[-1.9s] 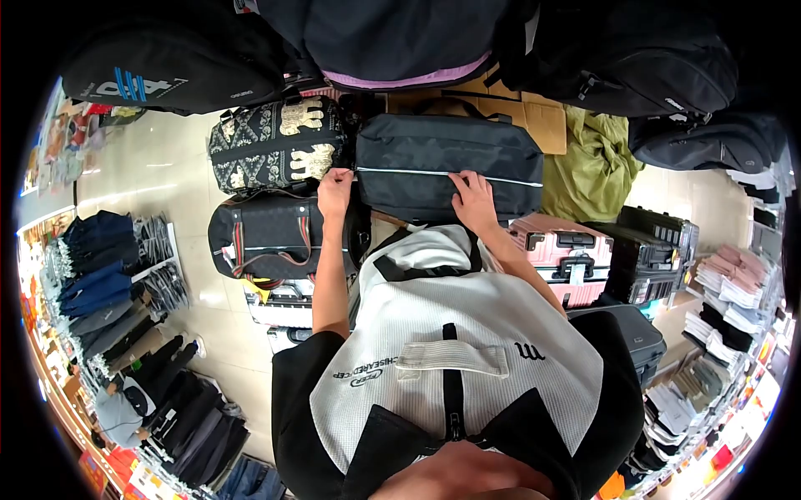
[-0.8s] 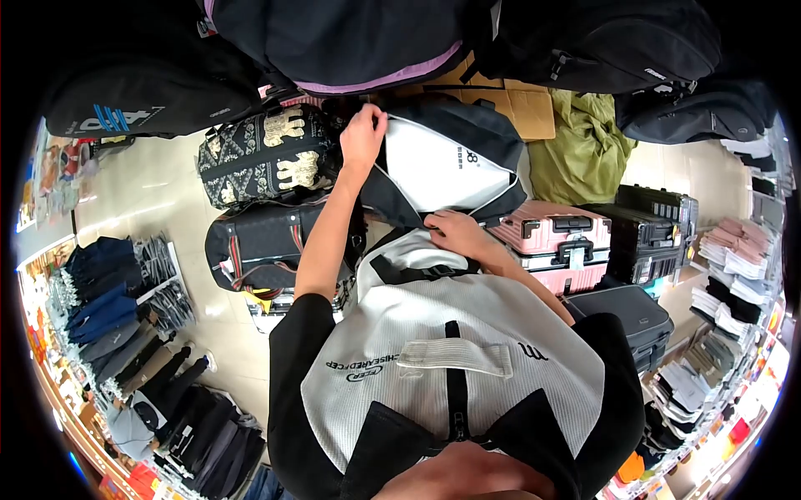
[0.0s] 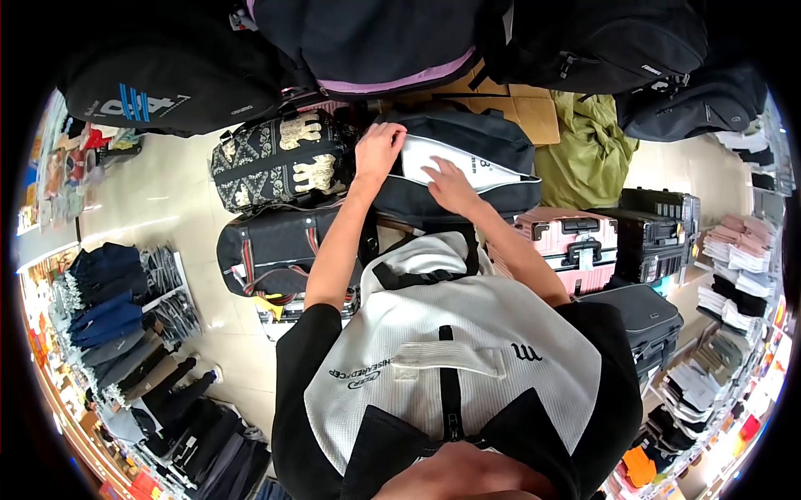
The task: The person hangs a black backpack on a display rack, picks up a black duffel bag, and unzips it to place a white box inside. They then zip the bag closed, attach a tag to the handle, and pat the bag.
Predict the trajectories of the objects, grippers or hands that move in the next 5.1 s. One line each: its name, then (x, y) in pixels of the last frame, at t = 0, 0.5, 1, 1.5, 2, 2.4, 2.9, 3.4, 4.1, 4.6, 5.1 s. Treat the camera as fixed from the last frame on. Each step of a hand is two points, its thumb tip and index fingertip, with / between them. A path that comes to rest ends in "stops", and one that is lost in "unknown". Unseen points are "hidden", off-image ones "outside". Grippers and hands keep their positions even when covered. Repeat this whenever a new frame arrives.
black duffel bag with silver zipper: (453, 165) (448, 172) (443, 181) (444, 177) (448, 177) (451, 178) (453, 173) (453, 166) (452, 158) (444, 161) (443, 166)
white box: (453, 166) (446, 178) (448, 197) (452, 197) (458, 201) (460, 200) (458, 194) (455, 182) (452, 172) (446, 166) (453, 176)
left hand: (402, 134)/(401, 131) (397, 136)/(395, 136) (402, 139)/(400, 138) (413, 148)/(412, 139) (413, 162)/(421, 150) (415, 152)/(416, 144) (408, 157)/(413, 145) (400, 146)/(405, 137) (399, 145)/(398, 131) (367, 182)/(364, 174) (369, 179)/(364, 182)
right hand: (433, 180)/(429, 167) (424, 161)/(430, 143) (440, 185)/(436, 161) (444, 191)/(441, 164) (450, 199)/(444, 172) (454, 202)/(448, 176) (438, 169)/(443, 160) (425, 152)/(428, 151) (413, 137)/(412, 133) (418, 160)/(416, 147) (419, 209)/(411, 196)

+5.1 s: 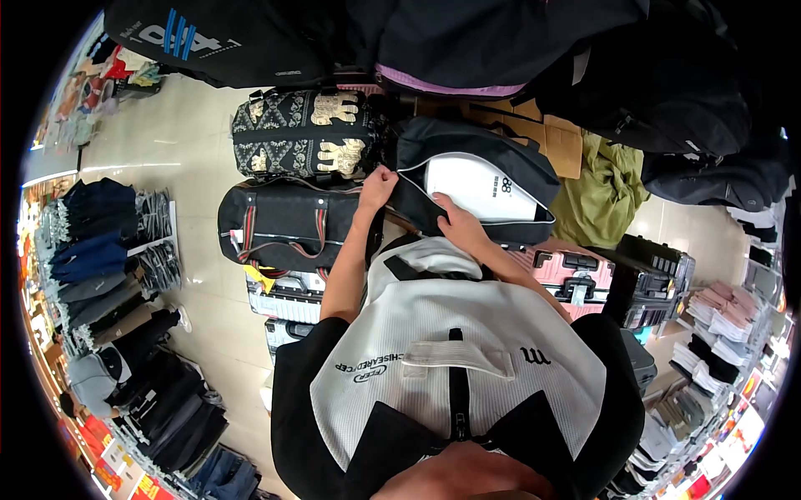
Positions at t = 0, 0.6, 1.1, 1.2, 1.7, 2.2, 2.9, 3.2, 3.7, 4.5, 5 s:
white box: (479, 189) (479, 189) (481, 207) (479, 211) (481, 177) (485, 173) (504, 221) (496, 215) (481, 180) stops
left hand: (395, 174)/(389, 176) (417, 180)/(418, 175) (419, 202)/(420, 192) (414, 217)/(419, 202) (423, 193)/(417, 177) (424, 157)/(416, 157) (483, 260)/(467, 217) (445, 227)/(435, 193) (421, 200)/(415, 169) (408, 179)/(408, 171) (410, 175)/(408, 167)
right hand: (443, 217)/(437, 202) (524, 208)/(538, 203) (524, 205)/(512, 210) (525, 204)/(511, 208) (544, 194)/(526, 200) (550, 180)/(524, 176) (576, 245)/(551, 240) (565, 231)/(542, 230) (536, 203)/(532, 193) (525, 198)/(526, 205) (545, 214)/(545, 208)

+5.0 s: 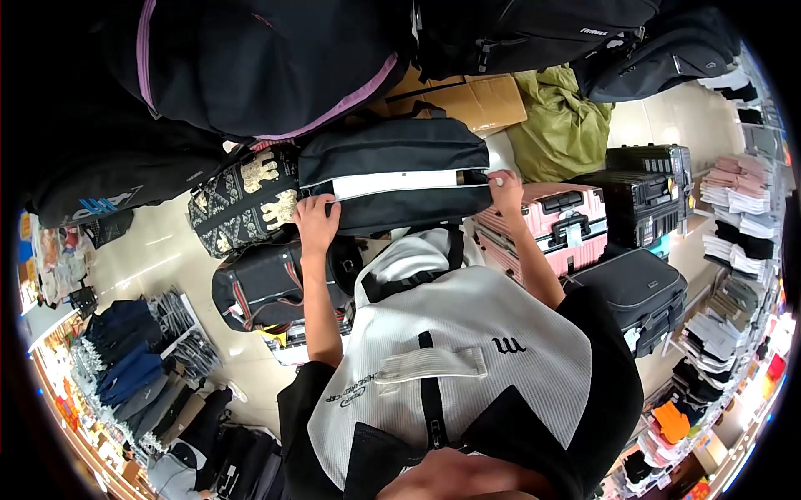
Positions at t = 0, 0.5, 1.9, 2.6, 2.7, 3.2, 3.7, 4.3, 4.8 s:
left hand: (336, 205)/(331, 198) (381, 192)/(377, 194) (485, 184)/(488, 170) (486, 170)/(478, 169) (484, 169)/(477, 169) (474, 165)/(468, 160) (481, 168)/(475, 170) (395, 182)/(388, 187) (361, 184)/(356, 194)
right hand: (493, 176)/(490, 170) (472, 179)/(474, 164) (496, 174)/(497, 176) (488, 176)/(488, 165) (488, 174)/(488, 165) (493, 169)/(494, 165) (491, 171)/(493, 166) (490, 167)/(492, 162) (405, 187)/(398, 171)

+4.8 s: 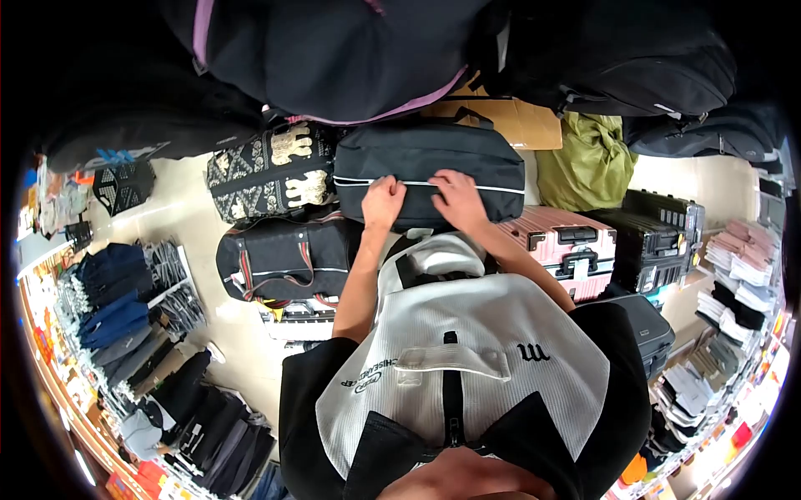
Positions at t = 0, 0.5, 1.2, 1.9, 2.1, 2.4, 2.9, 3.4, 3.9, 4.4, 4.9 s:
black duffel bag with silver zipper: (429, 174) (418, 181) (425, 188) (458, 182) (456, 181) (450, 188) (443, 184) (443, 182) (454, 193) (457, 205) (465, 207)
left hand: (398, 183)/(390, 192) (336, 188)/(331, 196) (333, 195)/(329, 199) (374, 193)/(373, 198) (378, 203)/(380, 200) (394, 218)/(388, 207) (388, 213)/(381, 207) (365, 220)/(362, 222) (363, 197)/(361, 192) (359, 190)/(357, 187) (357, 183)/(356, 185)
right hand: (442, 196)/(439, 180) (413, 192)/(414, 186) (398, 236)/(400, 228) (423, 240)/(427, 234) (429, 239)/(434, 233) (453, 232)/(456, 226) (450, 203)/(456, 200) (460, 189)/(467, 188) (452, 243)/(458, 238) (465, 265)/(471, 258) (472, 279)/(479, 272)

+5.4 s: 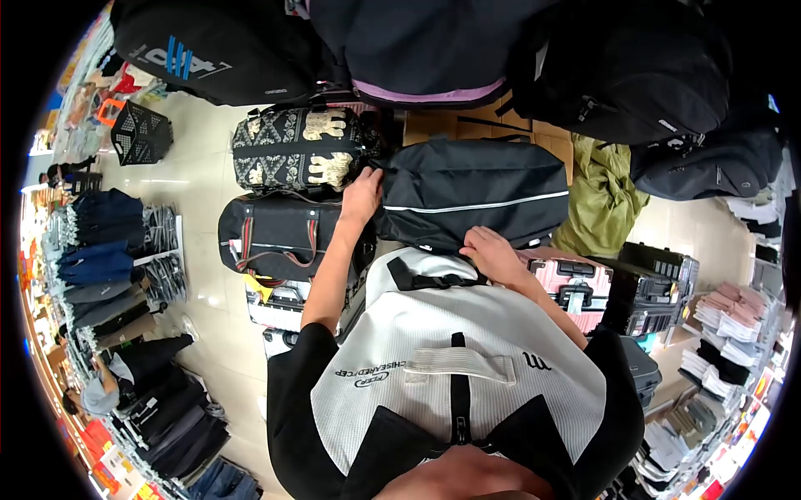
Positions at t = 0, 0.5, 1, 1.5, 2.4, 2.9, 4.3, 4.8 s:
black duffel bag with silver zipper: (472, 195) (462, 179) (448, 176) (456, 175) (470, 180) (474, 179) (475, 175) (472, 173)
left hand: (378, 186)/(379, 176) (390, 215)/(389, 206) (374, 219)/(370, 215) (390, 230)/(389, 226) (393, 215)/(385, 203) (407, 211)/(404, 211) (389, 189)/(394, 197) (387, 205)/(394, 206)
right hand: (465, 253)/(473, 246) (456, 223)/(460, 215) (393, 190)/(391, 183) (399, 173)/(400, 170) (425, 175)/(426, 172) (418, 172)/(420, 169) (389, 198)/(381, 191) (395, 207)/(393, 200)

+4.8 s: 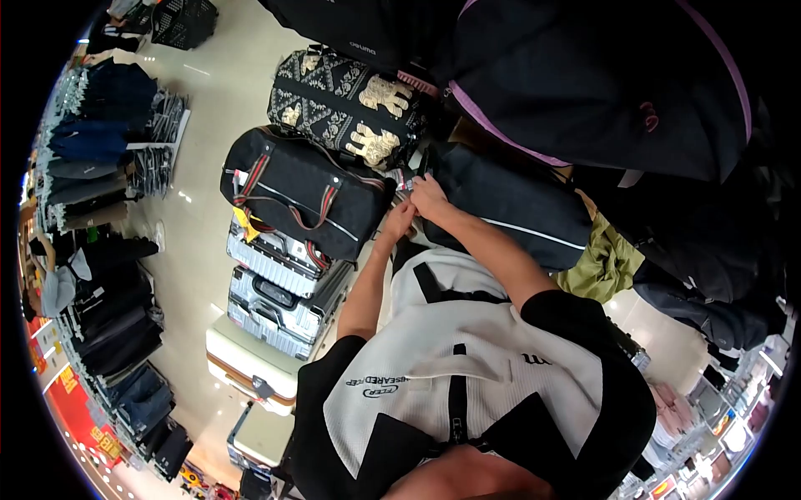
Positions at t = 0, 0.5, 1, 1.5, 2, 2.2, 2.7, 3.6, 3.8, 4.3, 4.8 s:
black duffel bag with silver zipper: (506, 210) (503, 208) (504, 206) (502, 208) (499, 202) (500, 201) (499, 205) (507, 206) (512, 206) (489, 204) (493, 210)
left hand: (413, 203)/(418, 206) (409, 215)/(414, 211) (419, 204)/(413, 193) (420, 198)/(417, 194) (425, 195)/(418, 191) (427, 194)/(419, 185) (418, 202)/(412, 194) (428, 168)/(425, 161) (434, 170)/(430, 168) (432, 173)/(427, 170) (442, 190)/(433, 186)
right hand: (419, 207)/(420, 200) (418, 209)/(418, 204) (412, 195)/(412, 191) (419, 191)/(415, 183) (422, 187)/(421, 176) (424, 183)/(422, 172) (430, 152)/(431, 146) (427, 159)/(425, 148) (431, 153)/(429, 143) (431, 138)/(429, 131) (426, 141)/(426, 127)

